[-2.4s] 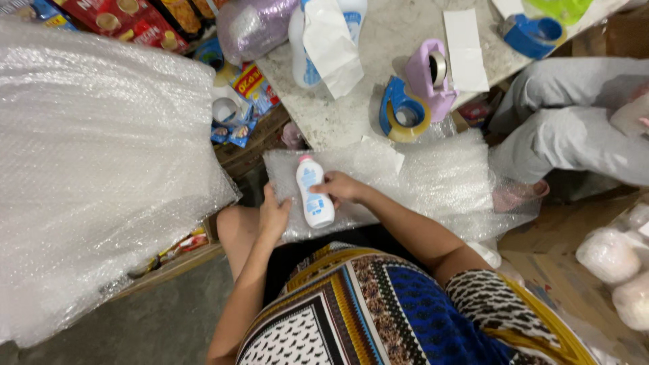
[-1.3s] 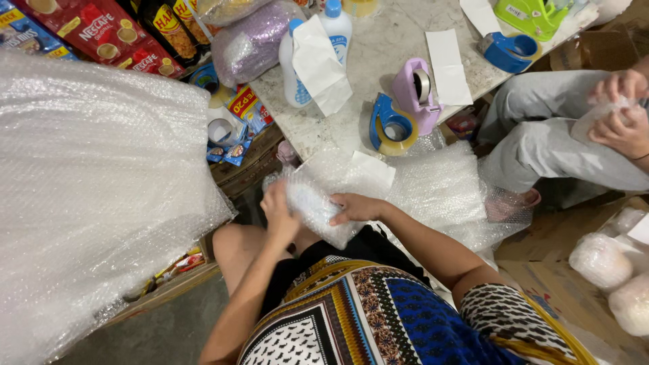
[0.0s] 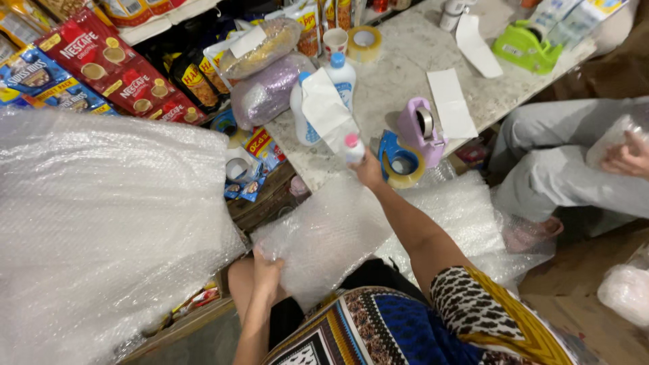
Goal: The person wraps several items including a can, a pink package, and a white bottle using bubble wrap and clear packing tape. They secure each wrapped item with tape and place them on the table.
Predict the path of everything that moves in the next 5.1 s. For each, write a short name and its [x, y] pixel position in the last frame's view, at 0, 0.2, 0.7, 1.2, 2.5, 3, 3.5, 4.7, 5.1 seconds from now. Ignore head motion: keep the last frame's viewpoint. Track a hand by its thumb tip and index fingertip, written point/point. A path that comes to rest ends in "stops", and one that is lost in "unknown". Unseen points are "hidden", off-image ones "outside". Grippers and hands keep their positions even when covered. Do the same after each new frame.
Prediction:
large bubble wrap sheet: [324, 235] [319, 247] [250, 237] [300, 226] [329, 230] [324, 228] [312, 244] [308, 264] [308, 264]
small bubble wrap sheet: hidden hidden hidden [267, 238] [285, 247] [276, 242] [198, 250] [322, 235] [313, 235]
left hand: [282, 262]/[265, 242] [271, 263]/[264, 245] [188, 269]/[170, 255] [294, 287]/[286, 273] [248, 265]/[251, 261] [329, 246]/[332, 240] [154, 249]/[143, 240] [288, 272]/[268, 255] [282, 285]/[273, 266]
right hand: [346, 166]/[354, 148] [362, 177]/[372, 164] [348, 238]/[333, 238] [383, 198]/[391, 176] [392, 194]/[403, 183] [343, 238]/[341, 234] [323, 282]/[313, 263] [378, 213]/[371, 211] [374, 209]/[368, 211]

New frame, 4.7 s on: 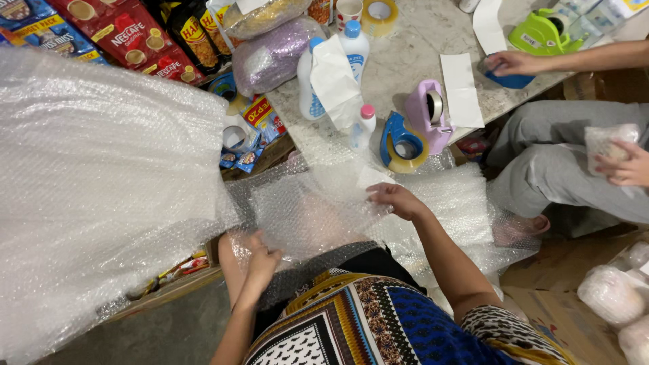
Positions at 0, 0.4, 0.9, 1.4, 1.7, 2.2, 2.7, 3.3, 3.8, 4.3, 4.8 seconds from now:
small white bottle with pink cap: [364, 128] [364, 128] [364, 128] [364, 128] [364, 128] [364, 128] [364, 128] [364, 128] [364, 128] [362, 112] [309, 195]
large bubble wrap sheet: [309, 238] [309, 238] [309, 238] [309, 238] [309, 238] [309, 238] [309, 238] [318, 222] [316, 215] [307, 208] [302, 205]
small bubble wrap sheet: [316, 211] [307, 211] [308, 201] [294, 166] [279, 169] [312, 209] [320, 212] [324, 210] [314, 206] stops
left hand: [280, 245]/[260, 228] [272, 259]/[265, 239] [270, 250]/[261, 229] [215, 202]/[206, 192] [196, 202]/[193, 200] [285, 275]/[288, 263] [256, 264]/[240, 255] [258, 243]/[252, 240] [257, 243]/[249, 237] [255, 239]/[247, 226] [261, 231]/[254, 213]
right hand: [376, 193]/[367, 191] [372, 189]/[365, 191] [370, 166]/[371, 150] [366, 131]/[364, 113] [352, 117]/[355, 113] [376, 193]/[376, 190] [399, 193]/[404, 192] [330, 246]/[315, 224] [340, 182]/[346, 161] [351, 120]/[363, 108] [304, 190]/[310, 186]

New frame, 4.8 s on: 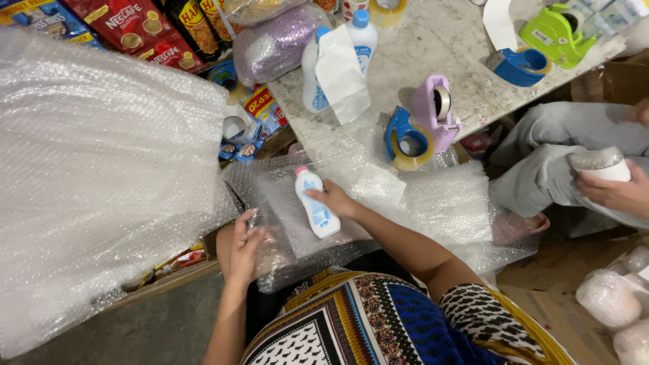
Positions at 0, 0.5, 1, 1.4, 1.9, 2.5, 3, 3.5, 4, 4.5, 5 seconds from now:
small white bottle with pink cap: [316, 203] [315, 211] [326, 212] [336, 213] [342, 219] [345, 218] [333, 218] [345, 217] [345, 237] [336, 213] [331, 231]
large bubble wrap sheet: [309, 218] [306, 222] [328, 203] [338, 204] [337, 205] [344, 204] [350, 201] [344, 202] [341, 215] [336, 208] [335, 232]
left hand: [263, 230]/[257, 212] [314, 217]/[308, 201] [336, 203]/[309, 183] [327, 205]/[319, 191] [336, 221]/[327, 201] [330, 239]/[326, 202] [311, 234]/[316, 195] [307, 228]/[324, 204] [317, 253]/[322, 222] [318, 203]/[316, 197] [320, 206]/[312, 186]
right hand: [309, 189]/[315, 185] [309, 200]/[316, 192] [341, 205]/[349, 186] [377, 209]/[376, 190] [380, 231]/[382, 200] [393, 212]/[410, 191] [330, 236]/[336, 202] [390, 233]/[401, 208] [350, 257]/[344, 225] [332, 209]/[339, 198] [331, 228]/[326, 215]

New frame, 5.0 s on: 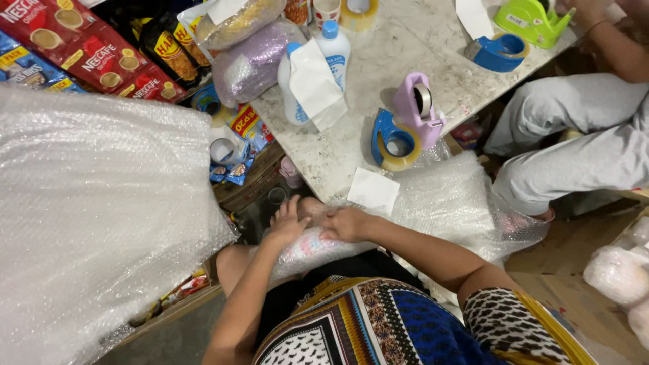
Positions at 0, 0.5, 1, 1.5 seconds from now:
left hand: [310, 217]/[300, 197] [309, 257]/[301, 237] [306, 252]/[301, 223] [308, 259]/[314, 240]
right hand: [322, 237]/[316, 225] [330, 237]/[327, 217] [368, 225]/[367, 222] [353, 251]/[323, 222]

